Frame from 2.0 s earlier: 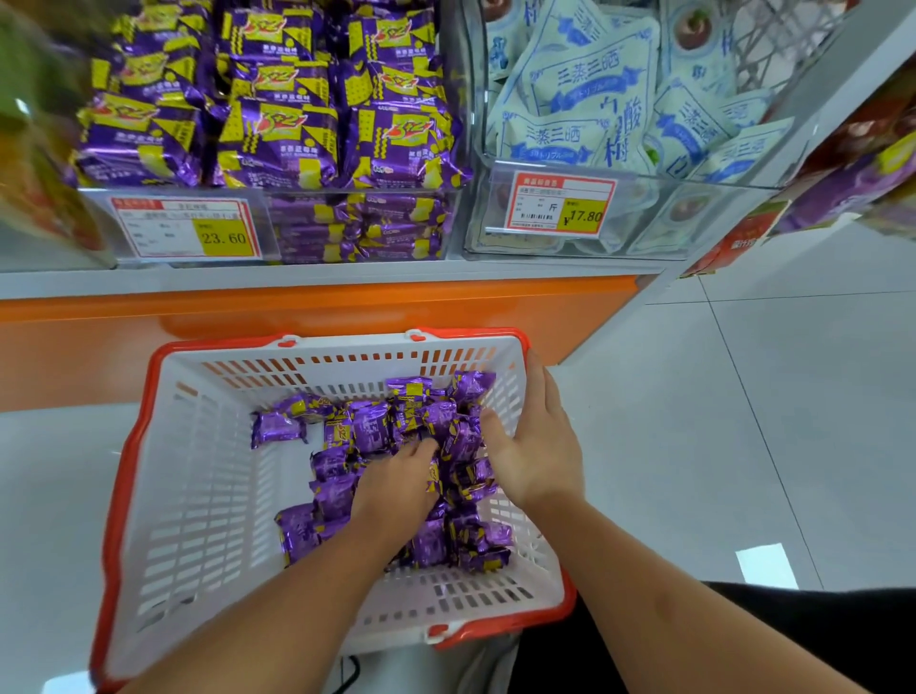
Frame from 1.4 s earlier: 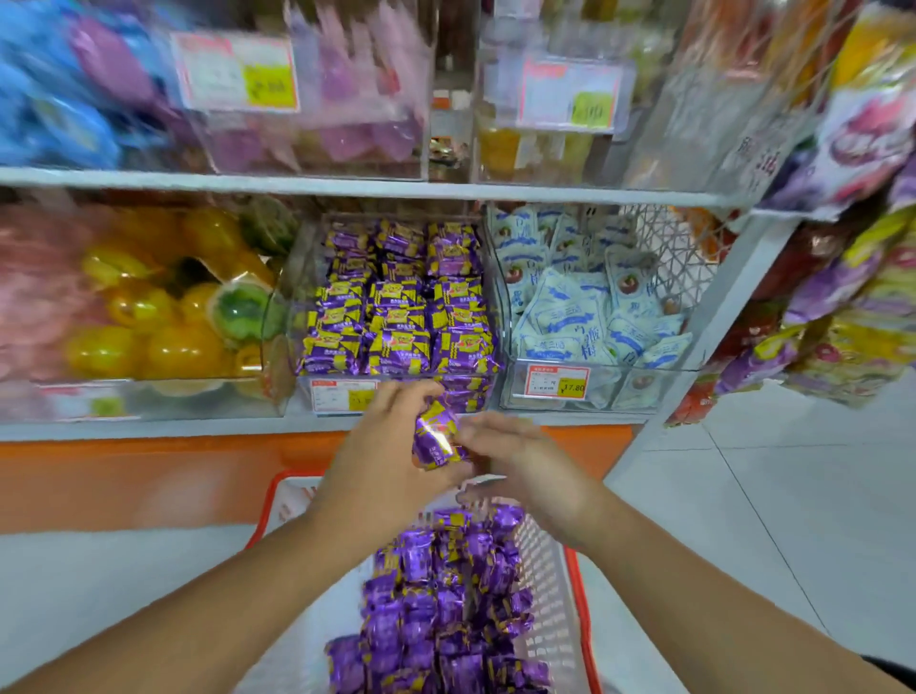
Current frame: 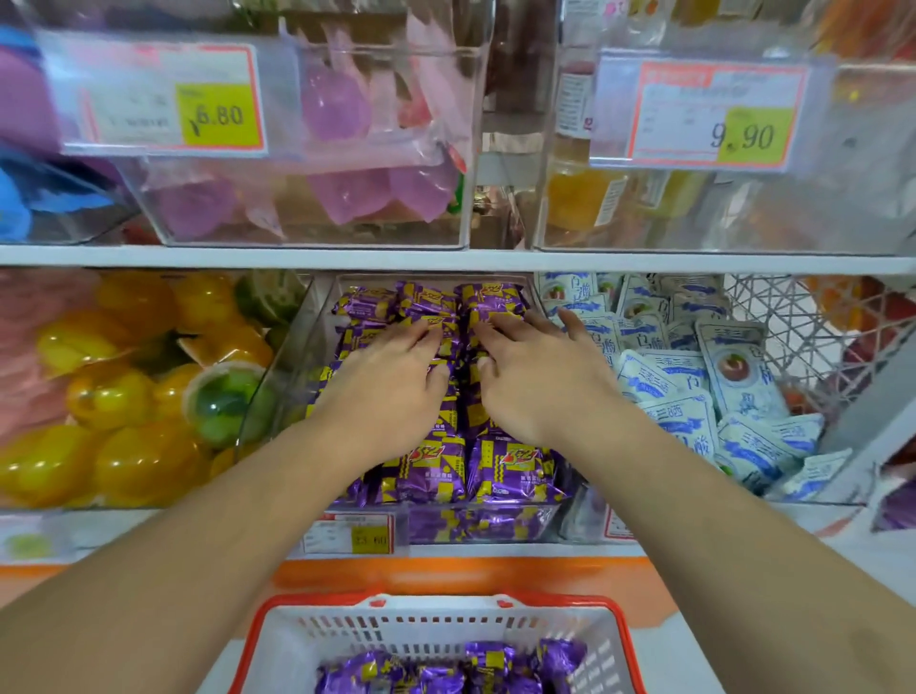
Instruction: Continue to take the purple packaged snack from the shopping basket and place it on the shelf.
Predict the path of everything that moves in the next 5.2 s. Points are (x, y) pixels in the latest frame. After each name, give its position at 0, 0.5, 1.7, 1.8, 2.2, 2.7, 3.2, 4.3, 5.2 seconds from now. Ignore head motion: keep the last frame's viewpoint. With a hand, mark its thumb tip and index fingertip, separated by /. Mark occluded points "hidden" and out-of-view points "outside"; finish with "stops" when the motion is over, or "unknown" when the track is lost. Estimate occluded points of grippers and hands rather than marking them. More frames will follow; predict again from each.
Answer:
purple and yellow snack packet: hidden hidden outside outside outside (448, 537) (427, 518) (361, 332) (358, 339)
left hand: (443, 360)/(437, 323) (444, 493)/(456, 454) outside outside outside (388, 577)/(449, 530) (410, 507)/(414, 478) (303, 414)/(272, 349) (265, 472)/(263, 406)
right hand: (482, 354)/(479, 317) (517, 461)/(524, 467) outside outside (623, 687)/(621, 667) (501, 537)/(483, 513) (450, 465)/(415, 431) (370, 343)/(372, 323) (344, 443)/(340, 389)

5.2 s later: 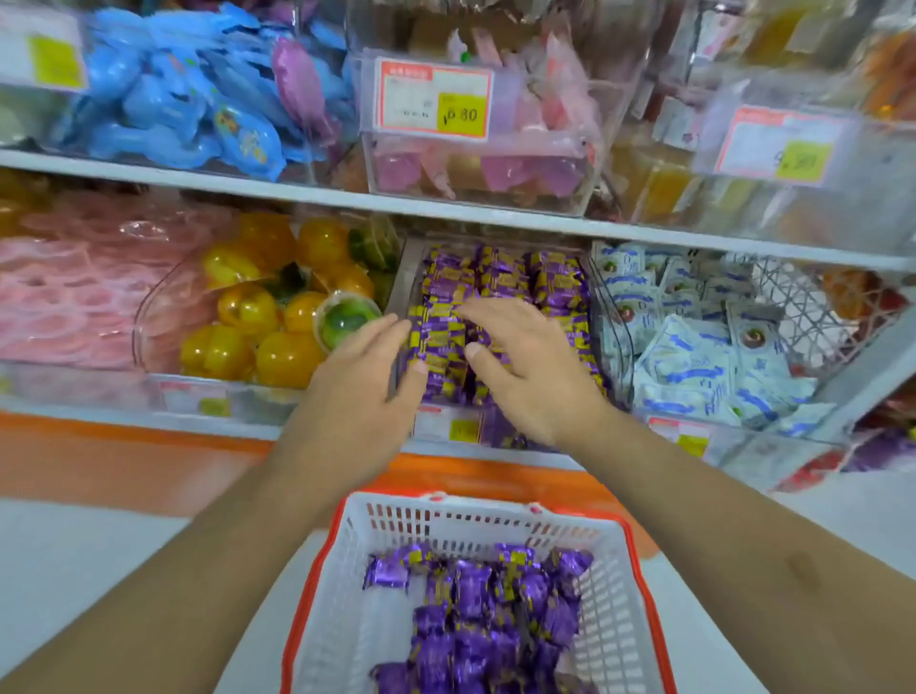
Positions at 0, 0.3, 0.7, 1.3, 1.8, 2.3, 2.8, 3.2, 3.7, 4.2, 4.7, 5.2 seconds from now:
purple and yellow snack packet: (415, 555) (415, 555) (415, 555) (415, 565) (439, 538) (504, 450) (514, 401) (515, 318) (447, 300) stops
left hand: (422, 354)/(410, 313) (404, 488)/(400, 479) (375, 573)/(330, 519) (386, 575)/(335, 516) (386, 545)/(365, 530) (542, 440)/(556, 452) (507, 399)/(504, 364) (499, 329)/(509, 294) (442, 318)/(441, 288) (448, 319)/(448, 283) (525, 501)/(519, 499) (561, 632)/(556, 599)
right hand: (471, 344)/(460, 309) (466, 540)/(458, 519) (413, 573)/(420, 538) (413, 568)/(412, 563) (438, 560)/(457, 537) (489, 513)/(503, 407) (539, 437)/(527, 368) (520, 334)/(526, 286) (454, 314)/(455, 274) (465, 328)/(465, 280) (601, 484)/(612, 514) (602, 565)/(621, 563)

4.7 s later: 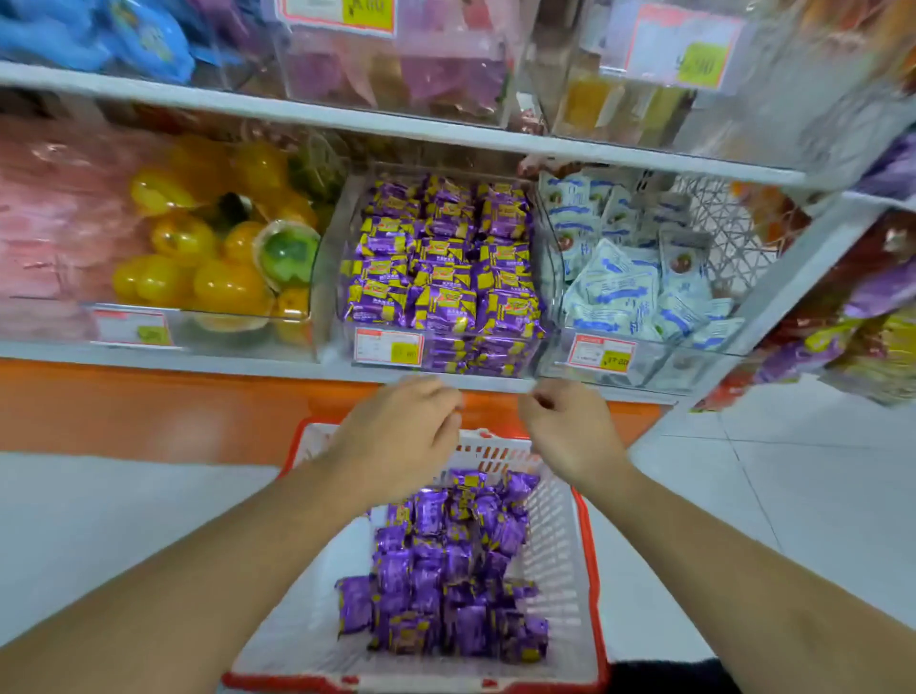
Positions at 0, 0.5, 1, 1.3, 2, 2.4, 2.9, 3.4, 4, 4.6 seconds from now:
purple and yellow snack packet: hidden hidden (513, 535) (512, 527) (485, 386) (473, 308) (446, 272) (448, 242) (435, 238) (446, 241)
left hand: (455, 413)/(454, 416) (503, 539)/(500, 514) (527, 559)/(517, 519) (515, 549)/(512, 535) (462, 411)/(480, 376) (417, 318)/(448, 266) (429, 256)/(417, 274) (385, 250)/(365, 207) (378, 255)/(361, 217) (466, 418)/(472, 401)
right hand: (529, 399)/(538, 425) (540, 480)/(559, 479) (543, 478)/(558, 478) (542, 478)/(559, 475) (508, 365)/(498, 379) (484, 301)/(482, 265) (433, 306)/(454, 256) (452, 261)/(459, 235) (434, 262)/(432, 226) (522, 419)/(523, 415)

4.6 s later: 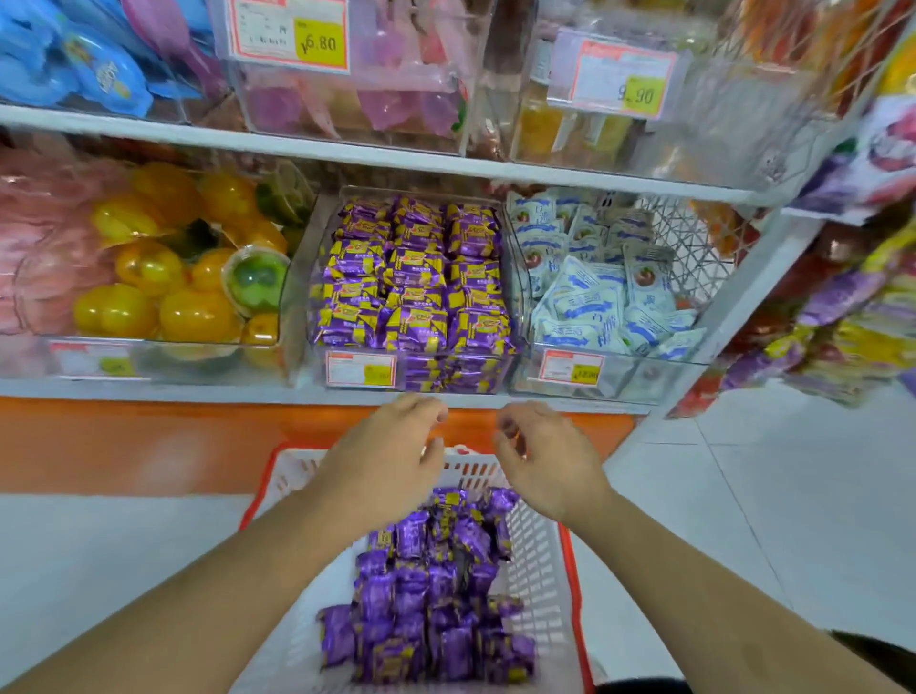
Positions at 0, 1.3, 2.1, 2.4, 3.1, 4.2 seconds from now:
purple and yellow snack packet: hidden (474, 555) (444, 374) (438, 342) (444, 310) (466, 266)
left hand: (440, 438)/(446, 420) (481, 561)/(479, 538) (404, 412)/(445, 377) (415, 337)/(415, 301) (424, 302)/(409, 305) (344, 292)/(310, 245)
right hand: (497, 437)/(498, 432) (524, 518)/(547, 510) (467, 388)/(470, 354) (458, 362)/(464, 311) (450, 338)/(458, 296) (460, 283)/(463, 261)

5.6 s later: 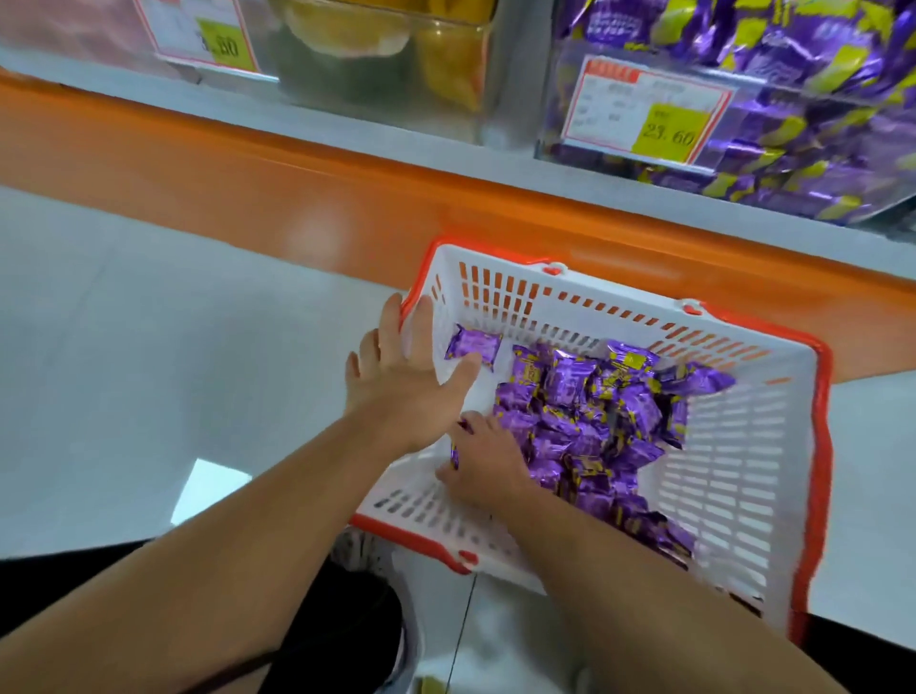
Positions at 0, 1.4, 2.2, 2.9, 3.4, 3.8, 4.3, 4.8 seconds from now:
purple and yellow snack packet: (461, 446) outside outside outside outside stops
left hand: (472, 353)/(424, 294) outside outside outside outside (751, 363)/(748, 328) (639, 427)/(639, 391) (668, 435)/(668, 418)

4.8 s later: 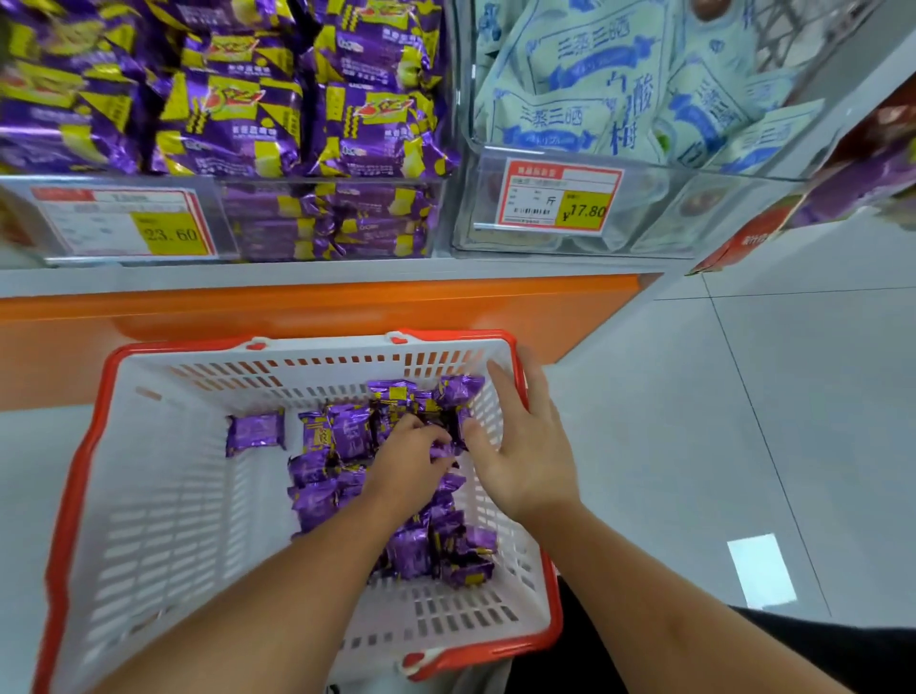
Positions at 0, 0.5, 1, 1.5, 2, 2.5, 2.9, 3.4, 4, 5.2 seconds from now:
purple and yellow snack packet: (441, 448) (395, 413) (155, 261) (138, 202) (135, 55) (228, 10) (229, 2) (212, 2) (188, 3) (188, 3)
left hand: (447, 452)/(447, 435) (376, 421)/(393, 351) (17, 300)/(62, 161) (98, 143)/(101, 72) (158, 135)/outside (231, 28)/outside (211, 51)/(242, 12) (260, 84)/outside (398, 440)/(390, 399) (422, 451)/(391, 483)
right hand: (470, 420)/(492, 362) (468, 397)/(487, 355) (211, 320)/(204, 177) (218, 182)/outside (200, 157)/outside (346, 112)/(360, 11) (308, 112)/(337, 15) (293, 107)/outside (487, 389)/(513, 347) (474, 441)/(523, 365)

